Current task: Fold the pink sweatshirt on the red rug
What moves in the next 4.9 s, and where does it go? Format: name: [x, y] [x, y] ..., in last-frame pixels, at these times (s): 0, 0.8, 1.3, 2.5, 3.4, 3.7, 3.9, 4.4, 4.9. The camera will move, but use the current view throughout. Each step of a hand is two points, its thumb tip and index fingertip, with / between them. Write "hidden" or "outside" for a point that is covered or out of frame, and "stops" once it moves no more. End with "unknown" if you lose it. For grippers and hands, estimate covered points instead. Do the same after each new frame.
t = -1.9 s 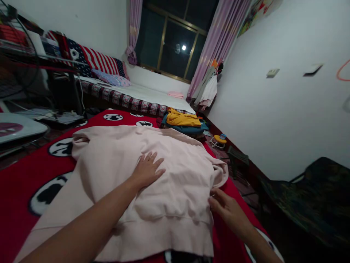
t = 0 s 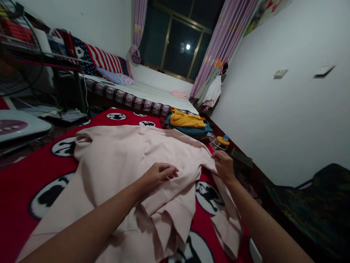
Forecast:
pink sweatshirt: [141, 179] [148, 182] [147, 180] [154, 183] [156, 189] [155, 189] [155, 186] [160, 179] [165, 177]
left hand: [177, 170]/[178, 173] [183, 189]/[188, 178] [180, 203]/[187, 181] [181, 207]/[188, 192] [88, 190]/[97, 176] [71, 202]/[78, 205] [98, 169]/[102, 169] [90, 147]/[86, 140] [94, 116]/[90, 115]
right hand: [215, 158]/[210, 159] [222, 164]/[215, 162] [196, 147]/[199, 142] [205, 175]/[201, 168] [221, 191]/[212, 187] [231, 196]/[221, 198] [202, 172]/[196, 169] [158, 178]/[156, 164] [160, 175]/[157, 165]

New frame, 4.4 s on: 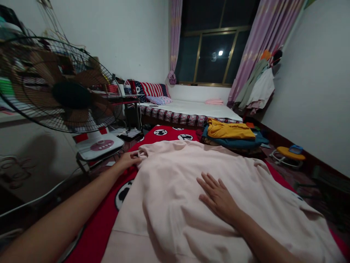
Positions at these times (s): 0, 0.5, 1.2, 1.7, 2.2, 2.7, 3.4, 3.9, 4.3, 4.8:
pink sweatshirt: [202, 197] [208, 197] [215, 200] [212, 200] [213, 203] [208, 187] [208, 185] [207, 193] [204, 203] [228, 209]
left hand: [145, 160]/[142, 154] [148, 136]/[145, 135] [193, 183]/[200, 182] [188, 179]/[191, 168] [188, 179]/[191, 172] [188, 181]/[192, 174] [174, 187]/[181, 168] [135, 208]/[138, 196] [142, 204]/[144, 195] [200, 243]/[201, 237]
right hand: [200, 196]/[197, 179] [202, 194]/[198, 181] [243, 178]/[241, 176] [251, 181]/[241, 172] [264, 178]/[272, 183] unknown

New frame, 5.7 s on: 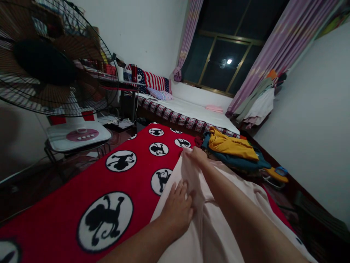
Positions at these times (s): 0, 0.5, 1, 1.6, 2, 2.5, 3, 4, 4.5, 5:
pink sweatshirt: [211, 208] [210, 205] [211, 227] [218, 242] [218, 238] [214, 239] [214, 239] [210, 214] [208, 210] [208, 218]
left hand: [196, 208]/[194, 192] [193, 201]/[191, 184] [189, 200]/[187, 183] [190, 166]/[183, 162] [187, 167]/[185, 165] [176, 155]/[175, 154] [188, 201]/[185, 201] [189, 203]/[192, 190] [191, 204]/[192, 190] [190, 202]/[191, 186]
right hand: [186, 153]/[191, 151] [191, 146]/[191, 148] [200, 177]/[196, 173] outside outside outside [233, 216]/[229, 201] [201, 164]/[202, 164] [187, 147]/[190, 147] [185, 153]/[187, 145]

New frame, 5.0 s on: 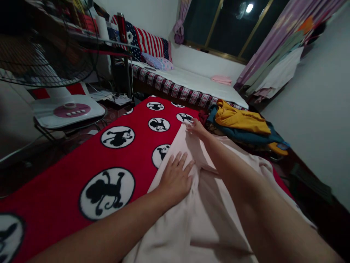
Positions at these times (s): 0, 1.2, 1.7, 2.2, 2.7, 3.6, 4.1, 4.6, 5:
pink sweatshirt: [211, 190] [227, 234] [239, 247] [236, 227] [218, 207] [235, 219] [219, 196] [216, 188] [226, 190]
left hand: [193, 177]/[194, 162] [192, 176]/[193, 162] [193, 175]/[194, 161] [195, 174]/[196, 159] [200, 181]/[201, 166] [195, 129]/[194, 136] [196, 132]/[192, 130] [198, 130]/[195, 123] [197, 131]/[199, 127]
right hand: [188, 129]/[190, 121] outside outside [219, 261]/outside [296, 196]/[287, 189] [324, 250]/[311, 237] unknown

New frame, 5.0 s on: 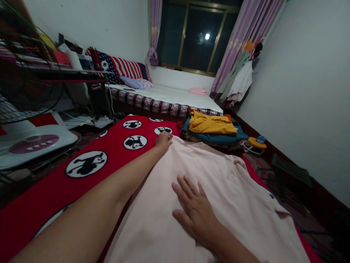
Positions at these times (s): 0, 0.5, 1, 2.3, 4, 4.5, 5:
pink sweatshirt: [200, 196] [207, 237] [207, 237] [197, 220] [188, 215] [175, 202] [173, 210]
left hand: [173, 142]/[174, 137] [178, 182]/[181, 169] [178, 185]/[180, 170] [177, 182]/[178, 170] [192, 147]/[184, 150] [179, 111]/[174, 116] [186, 151]/[185, 148]
right hand: [173, 213]/[173, 185] [174, 209]/[173, 185] outside outside unknown

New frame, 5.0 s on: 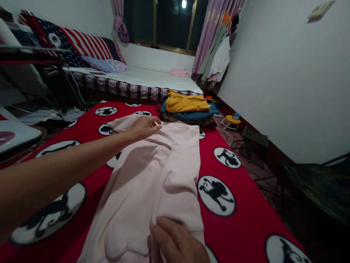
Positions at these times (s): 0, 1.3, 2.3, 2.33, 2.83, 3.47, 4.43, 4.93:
pink sweatshirt: [156, 179] [157, 192] [156, 168] [157, 168] [158, 168] [161, 178] [165, 166] [163, 167]
left hand: [160, 127]/[161, 126] [183, 170]/[194, 162] [132, 145]/[132, 143] [125, 139]/[122, 136] [126, 117]/[121, 115] [138, 232]/[155, 239] [171, 170]/[170, 170] [167, 169]/[166, 170]

